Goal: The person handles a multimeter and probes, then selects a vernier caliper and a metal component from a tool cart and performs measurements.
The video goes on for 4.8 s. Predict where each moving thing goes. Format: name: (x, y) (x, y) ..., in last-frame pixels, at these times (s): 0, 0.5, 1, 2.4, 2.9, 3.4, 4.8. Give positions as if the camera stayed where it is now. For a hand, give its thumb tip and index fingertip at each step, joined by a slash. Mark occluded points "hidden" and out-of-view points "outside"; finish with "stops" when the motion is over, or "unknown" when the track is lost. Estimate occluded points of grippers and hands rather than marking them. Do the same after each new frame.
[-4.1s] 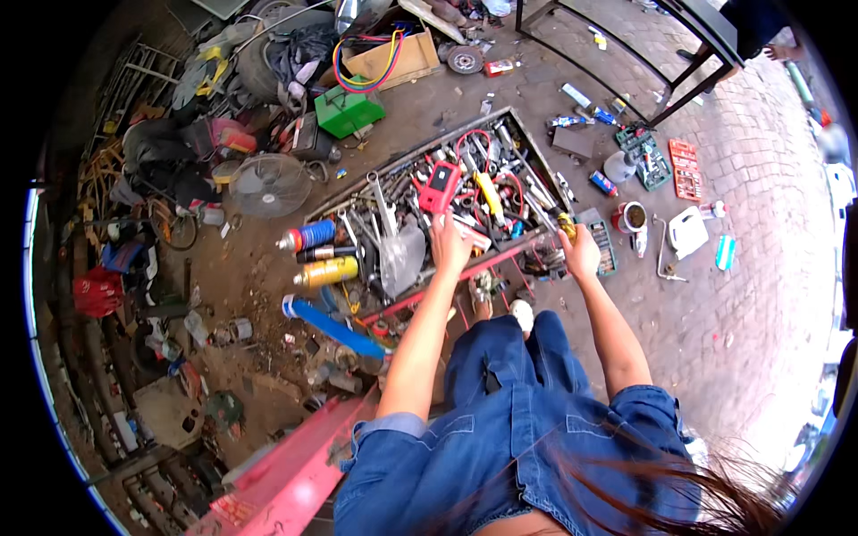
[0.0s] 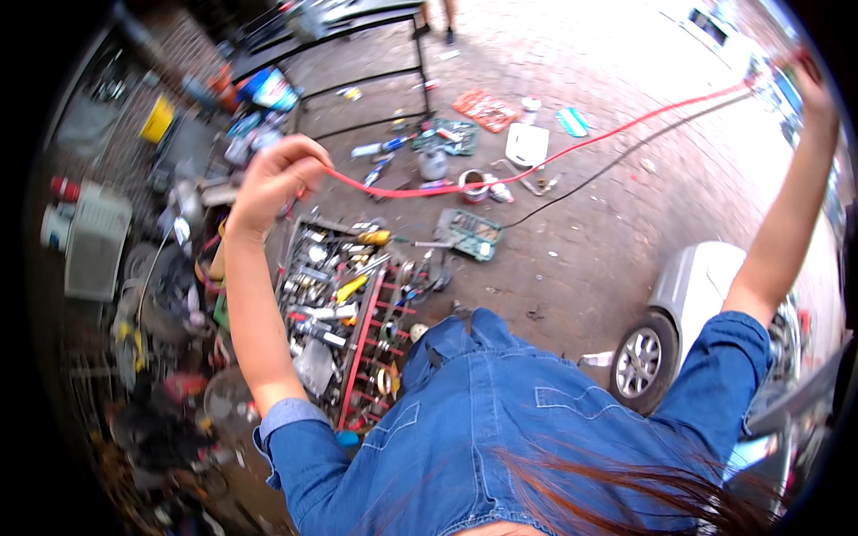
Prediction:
red multimeter with probe leads: hidden (665, 106) (628, 195) (585, 193) (544, 228) (431, 222) (458, 240)
large silver combination wrench: hidden hidden hidden hidden hidden (265, 369) (279, 351)
left hand: (318, 170)/(325, 169) (637, 214)/(639, 209) (592, 208)/(584, 204) (578, 170)/(578, 179) (544, 200)/(534, 195) (444, 238)/(451, 229) (278, 337)/(274, 343)

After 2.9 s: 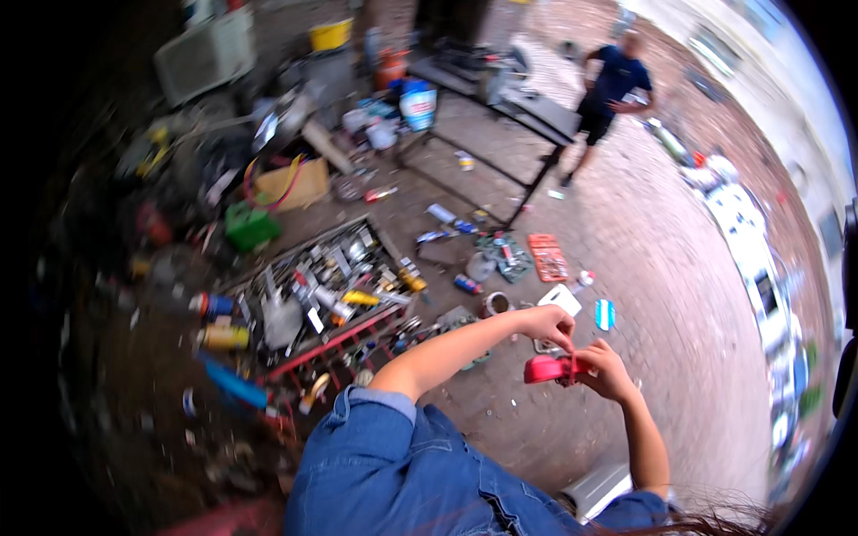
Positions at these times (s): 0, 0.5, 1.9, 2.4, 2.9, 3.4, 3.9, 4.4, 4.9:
red multimeter with probe leads: (554, 368) (484, 305) (488, 333) (524, 391) (533, 389) (533, 391) (539, 393) (530, 390) (506, 370)
large silver combination wrench: hidden (264, 285) (270, 286) (254, 288) (225, 227) (338, 373) (343, 385) (336, 374) (320, 370)
left hand: (567, 350)/(562, 342) (482, 323)/(489, 322) (276, 277)/(267, 277) (261, 274)/(256, 281) (233, 217)/(233, 221) (354, 375)/(350, 384) (355, 382)/(350, 389) (347, 381)/(338, 371) (332, 376)/(335, 377)
right hand: (579, 376)/(572, 357) (497, 324)/(504, 308) (491, 342)/(491, 330) (525, 402)/(525, 393) (536, 400)/(532, 390) (539, 400)/(534, 393) (545, 403)/(540, 394) (536, 399)/(531, 392) (511, 380)/(506, 371)

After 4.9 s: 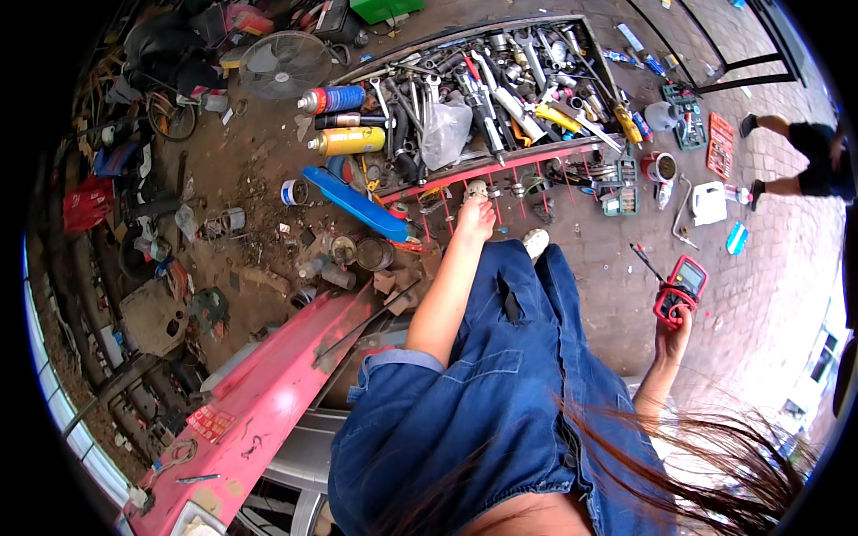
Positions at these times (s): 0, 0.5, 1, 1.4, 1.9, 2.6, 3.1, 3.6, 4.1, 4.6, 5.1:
red multimeter with probe leads: (681, 289) (677, 281) (671, 312) (663, 315) (665, 313) (675, 321) (673, 327) (678, 315) (684, 310) stops
silver combination wrench: (432, 91) (432, 91) (379, 108) (375, 113) (370, 99) (525, 236) (507, 232) (452, 244) (450, 247) (447, 238) (448, 236)
left hand: (483, 196)/(486, 198) (416, 110)/(419, 104) (382, 107)/(376, 109) (386, 122)/(385, 121) (380, 105)/(374, 105) (527, 230)/(531, 229) (505, 230)/(513, 234) (452, 237)/(459, 241) (452, 248)/(457, 254) (443, 236)/(453, 243) (454, 232)/(457, 234)
right hand: (682, 307)/(678, 287) (678, 299)/(675, 277) (670, 330)/(671, 311) (662, 329)/(663, 312) (662, 329)/(664, 309) (673, 336)/(673, 319) (671, 340)/(672, 323) (678, 331)/(676, 314) (683, 326)/(682, 309) stops

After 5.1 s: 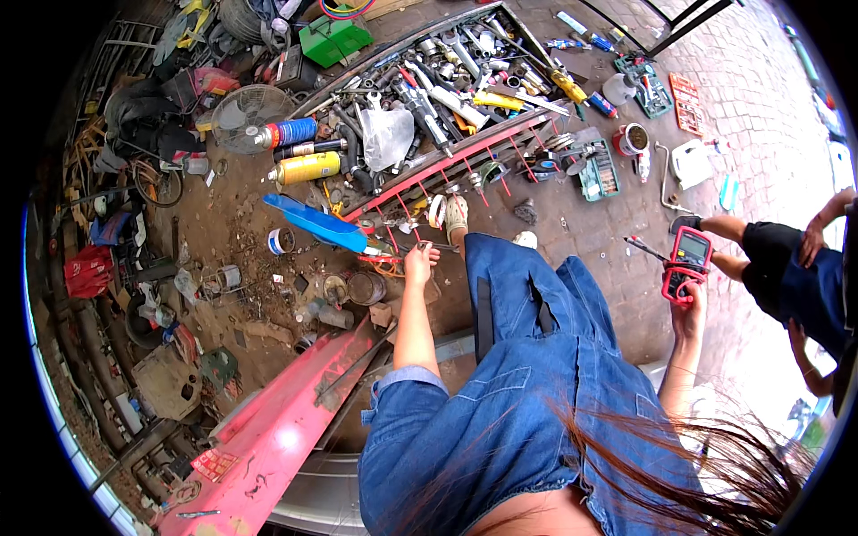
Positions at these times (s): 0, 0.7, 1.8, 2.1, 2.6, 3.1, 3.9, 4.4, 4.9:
red multimeter with probe leads: (686, 264) (683, 262) (676, 251) (674, 256) (663, 252) (675, 280) (673, 275) (669, 263) (657, 219)
white tape roll: (437, 210) (437, 210) (401, 240) (394, 231) stops
left hand: (429, 243)/(433, 245) (437, 230)/(426, 231) (405, 246)/(410, 243) (414, 250)/(419, 249) (566, 528)/(545, 511) (652, 532)/(630, 509) (645, 520)/(614, 507) outside outside/(484, 527)
right hand: (690, 282)/(685, 262) (687, 279)/(681, 261) (681, 270)/(675, 253) (680, 272)/(674, 257) (671, 269)/(662, 253) (678, 297)/(673, 279) (674, 293)/(669, 276) (671, 279)/(666, 261) (662, 235)/(653, 219)

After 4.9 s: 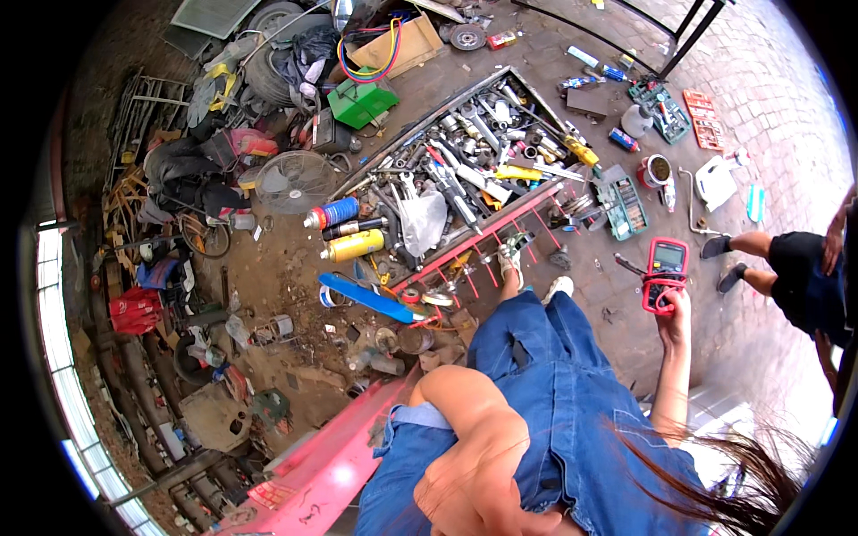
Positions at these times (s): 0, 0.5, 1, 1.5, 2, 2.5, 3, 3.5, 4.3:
red multimeter with probe leads: (665, 275) (664, 230) (674, 197) (669, 197) (677, 225) (678, 261) (677, 285) (677, 290) (681, 251)
clear plastic bag: (422, 221) (422, 221) (439, 215) (377, 238) (378, 270) stops
left hand: (469, 534)/(474, 522) (316, 414)/(350, 412) (445, 227)/(422, 218) (366, 244)/(362, 245) (423, 242)/(412, 234) (439, 237)/(437, 237) (423, 202)/(418, 195) (421, 231)/(396, 230) (441, 244)/(425, 239)
right hand: (669, 291)/(662, 274) (666, 244)/(660, 228) (678, 214)/(674, 197) (672, 214)/(668, 195) (678, 246)/(674, 226) (678, 279)/(678, 252) (677, 298)/(679, 275) (676, 302)/(677, 279) (684, 268)/(679, 244)

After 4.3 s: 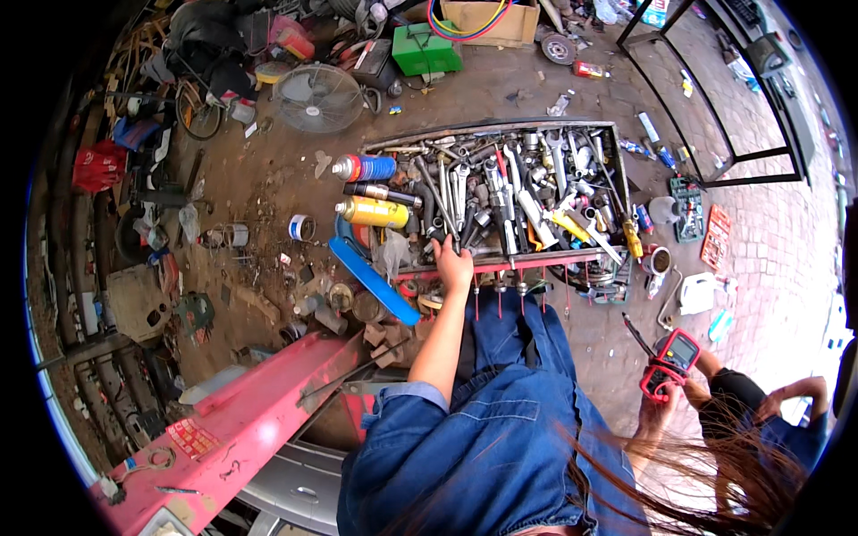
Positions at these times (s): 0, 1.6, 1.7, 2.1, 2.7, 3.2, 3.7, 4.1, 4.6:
red multimeter with probe leads: (670, 364) (644, 359) (641, 352) (512, 235) (468, 244) stops
cylindrical metal component: hidden (474, 220) (475, 219) (431, 239) (451, 260) (468, 261) (472, 266) (550, 307) (574, 380)
slim flat metal tool: hidden hidden hidden hidden hidden hidden (538, 215) (598, 321) (599, 382)
left hand: (463, 248)/(448, 235) (479, 238)/(474, 234) (480, 238)/(474, 234) (435, 244)/(436, 245) (444, 261)/(446, 254) (460, 261)/(463, 253) (466, 248)/(471, 253) (555, 313)/(561, 301) (578, 387)/(582, 379)
right hand: (671, 383)/(673, 360) (645, 379)/(644, 353) (641, 372)/(639, 347) (514, 254)/(512, 240) (494, 250)/(500, 249) (518, 239)/(517, 241) (531, 228)/(539, 231) (600, 323)/(587, 325) (626, 373)/(610, 375)

